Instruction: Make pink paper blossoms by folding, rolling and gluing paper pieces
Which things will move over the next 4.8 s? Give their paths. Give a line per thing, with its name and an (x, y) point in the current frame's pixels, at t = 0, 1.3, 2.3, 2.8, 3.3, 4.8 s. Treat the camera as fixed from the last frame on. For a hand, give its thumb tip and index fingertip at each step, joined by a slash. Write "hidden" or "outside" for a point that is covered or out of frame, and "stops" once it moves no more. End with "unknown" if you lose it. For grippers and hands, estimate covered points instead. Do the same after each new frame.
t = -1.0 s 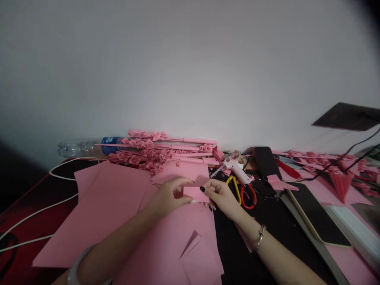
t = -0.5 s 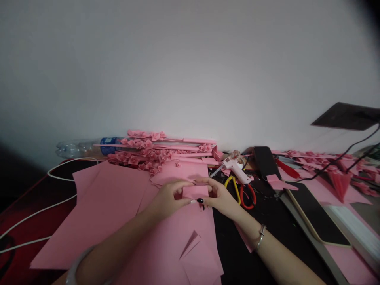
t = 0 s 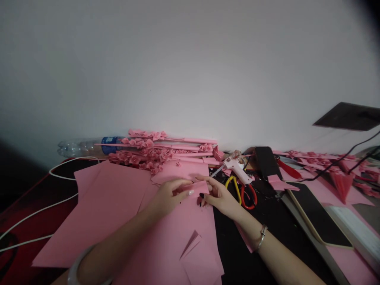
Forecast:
small pink paper square: (195, 189) (199, 203) (198, 193) (199, 197) (201, 192) (196, 193)
left hand: (192, 191)/(193, 185) (191, 187)/(191, 198) (185, 182)/(185, 191) (188, 184)/(187, 193) (190, 189)/(189, 184) (192, 193)/(191, 190)
right hand: (201, 197)/(195, 180) (209, 185)/(206, 198) (216, 176)/(207, 180) (216, 176)/(211, 192) (217, 174)/(214, 187) (201, 190)/(201, 193)

